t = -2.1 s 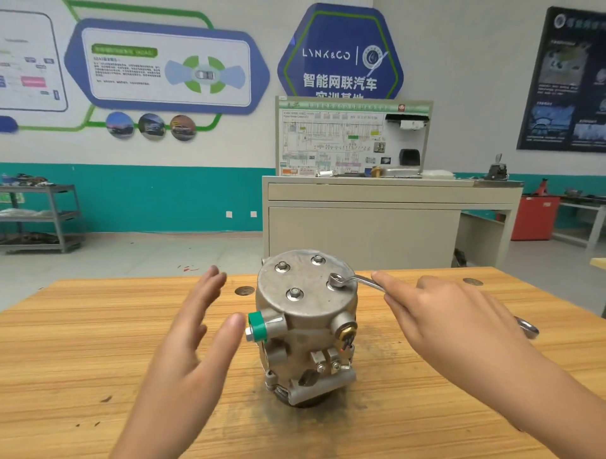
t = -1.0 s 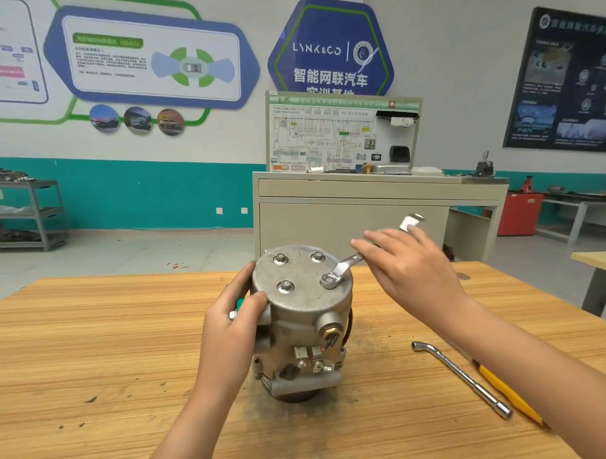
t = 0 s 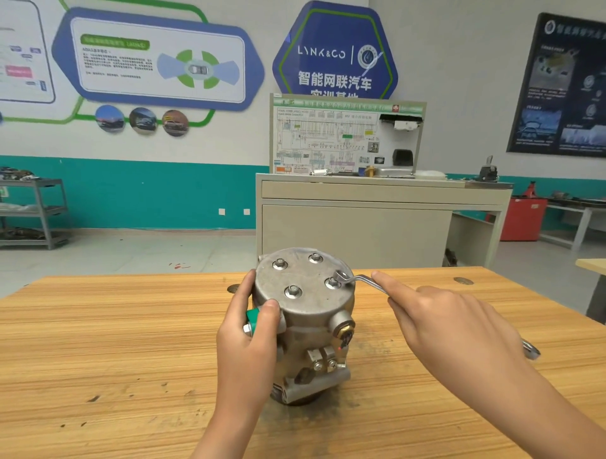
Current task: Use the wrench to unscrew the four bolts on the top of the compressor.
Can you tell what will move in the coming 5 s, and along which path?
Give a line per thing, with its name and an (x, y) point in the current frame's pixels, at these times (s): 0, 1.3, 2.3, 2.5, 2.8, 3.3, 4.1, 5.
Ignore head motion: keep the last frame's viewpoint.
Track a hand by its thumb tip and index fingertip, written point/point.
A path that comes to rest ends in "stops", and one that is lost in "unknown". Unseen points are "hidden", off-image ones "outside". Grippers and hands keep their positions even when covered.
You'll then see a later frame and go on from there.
silver offset ring wrench: (421, 306) (408, 316) (399, 205) (396, 274) (408, 312) (408, 322) (393, 202) (414, 312)
left hand: (276, 293)/(265, 265) (273, 299)/(264, 264) (263, 294)/(267, 258) (260, 298)/(257, 259) (263, 292)/(257, 260) (274, 297)/(260, 259) (265, 296)/(258, 262) (270, 299)/(259, 262)
right hand: (387, 293)/(366, 250) (398, 316)/(364, 249) (383, 221)/(378, 214) (384, 288)/(375, 257) (394, 314)/(369, 265) (434, 344)/(358, 262) (379, 199)/(377, 203) (420, 314)/(360, 251)

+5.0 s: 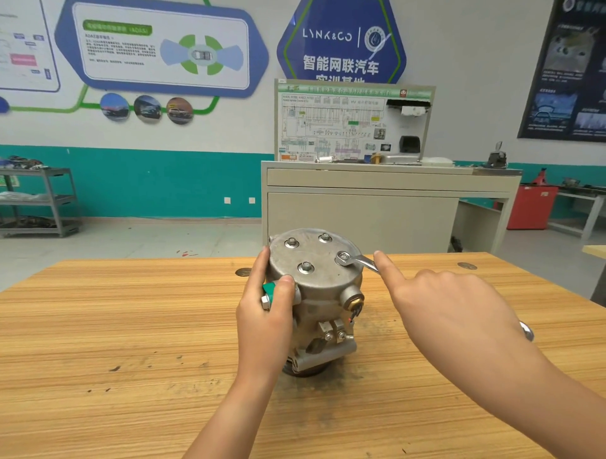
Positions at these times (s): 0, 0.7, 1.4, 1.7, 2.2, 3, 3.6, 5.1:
silver offset ring wrench: (417, 286) (345, 220) (421, 281) (420, 278) (421, 268) (403, 235) (414, 279) (416, 279)
left hand: (280, 275)/(269, 241) (283, 271)/(276, 236) (276, 276)/(268, 241) (279, 276)/(270, 239) (280, 270)/(271, 238) (267, 273)/(260, 243) (270, 275)/(263, 243) (278, 275)/(270, 238)
right hand: (422, 287)/(366, 229) (352, 226)/(340, 211) (403, 273)/(382, 235) (411, 274)/(373, 235) (406, 273)/(407, 257) (397, 245)/(381, 211) (409, 276)/(378, 234) (398, 271)/(377, 242)

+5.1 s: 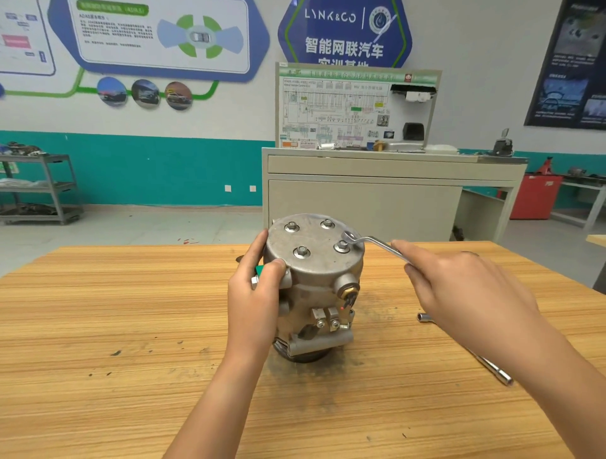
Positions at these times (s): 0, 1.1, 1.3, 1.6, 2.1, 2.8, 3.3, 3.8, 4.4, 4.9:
silver offset ring wrench: (421, 265) (426, 267) (428, 265) (430, 266) (428, 258) (354, 202) (430, 265) stops
silver hex bolt: (342, 246) (349, 243) (351, 242) (356, 241) (352, 241) (345, 246) stops
left hand: (278, 261)/(271, 223) (283, 257)/(276, 223) (292, 256)/(276, 222) (297, 258)/(278, 224) (292, 258)/(275, 226) (279, 250)/(283, 217) (272, 257)/(268, 221) (279, 258)/(272, 222) (281, 258)/(274, 222) (283, 256)/(277, 222)
right hand: (403, 257)/(381, 228) (427, 263)/(380, 209) (424, 267)/(378, 211) (425, 270)/(385, 215) (430, 254)/(385, 203) (353, 197)/(346, 186) (408, 258)/(382, 227) (413, 255)/(389, 223) (413, 264)/(383, 228) (426, 287)/(416, 252)

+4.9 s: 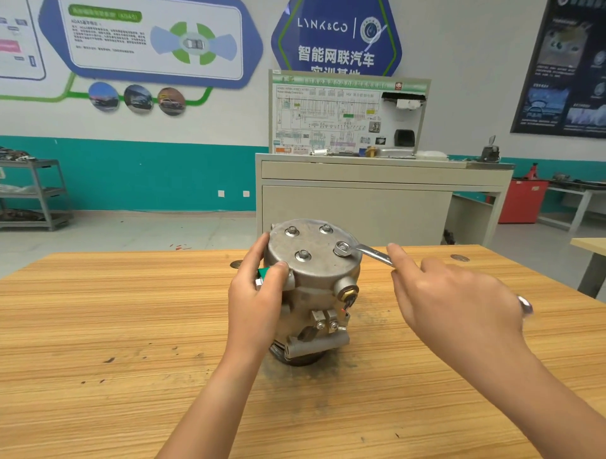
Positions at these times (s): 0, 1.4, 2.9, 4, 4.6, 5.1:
silver offset ring wrench: (417, 271) (415, 278) (405, 288) (406, 270) (409, 238) (427, 155)
left hand: (278, 260)/(273, 227) (281, 263)/(266, 231) (269, 266)/(264, 231) (272, 268)/(261, 232) (277, 263)/(273, 227) (272, 266)/(263, 229)
right hand: (416, 289)/(406, 256) (419, 269)/(382, 234) (389, 283)/(379, 241) (378, 268)/(360, 220) (394, 238)/(393, 224) (409, 154)/(393, 153)

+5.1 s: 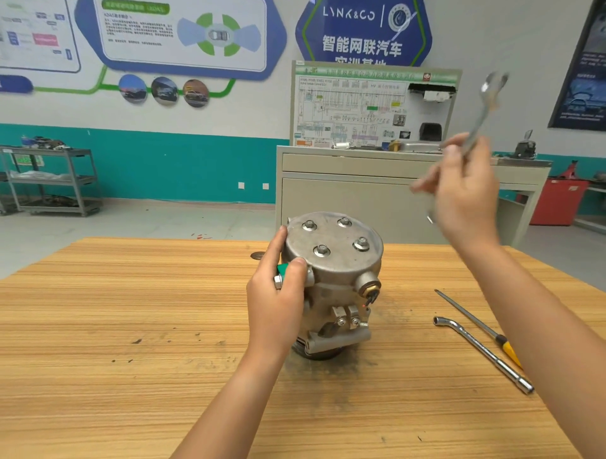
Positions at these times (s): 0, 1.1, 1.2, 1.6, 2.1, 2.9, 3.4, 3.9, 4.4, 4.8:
silver offset ring wrench: (466, 147) (443, 277) (445, 275) (392, 212) (448, 212) (446, 271) (364, 202) (453, 268) (448, 275) (397, 214)
silver hex bolt: (361, 243) (365, 242) (366, 242) (371, 244) (363, 244) (367, 243) (368, 243) (366, 245) (368, 243) (374, 244)
left hand: (296, 258)/(287, 221) (306, 259)/(290, 223) (308, 260)/(291, 223) (306, 250)/(299, 214) (293, 257)/(290, 222) (300, 254)/(293, 218) (301, 250)/(296, 216) (297, 255)/(293, 217) (299, 255)/(294, 219) (309, 244)/(306, 211)
right hand: (445, 146)/(428, 145) (434, 271)/(386, 215) (449, 281)/(413, 226) (388, 215)/(378, 193) (436, 213)/(426, 200) (463, 280)/(437, 246) (360, 199)/(354, 181) (427, 254)/(403, 219) (463, 285)/(421, 231) (394, 213)/(389, 189)

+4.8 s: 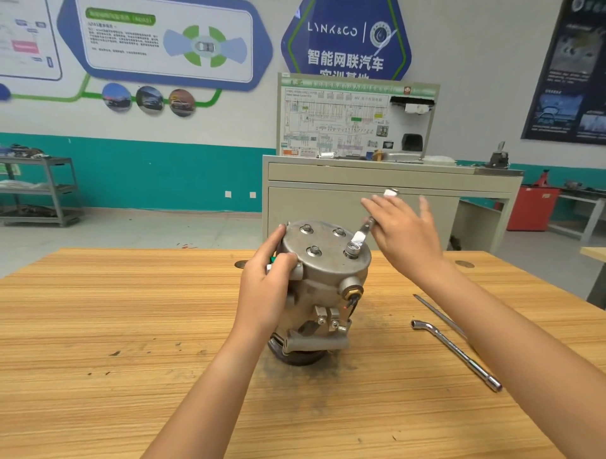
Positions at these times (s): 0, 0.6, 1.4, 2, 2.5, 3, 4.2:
silver offset ring wrench: (372, 221) (401, 253) (416, 262) (410, 177) (414, 276) (413, 281) (416, 277)
silver hex bolt: (351, 251) (339, 252) (341, 251) (338, 252) (338, 252) (343, 250) (344, 249)
left hand: (287, 252)/(284, 220) (270, 262)/(271, 229) (274, 262)/(272, 228) (268, 261)/(270, 226) (268, 263)/(267, 229) (278, 257)/(273, 224) (281, 261)/(274, 226)
right hand: (369, 221)/(364, 198) (384, 247)/(366, 213) (409, 263)/(403, 244) (395, 182)/(391, 186) (390, 262)/(371, 228) (408, 283)/(370, 230) (410, 279)/(382, 229)

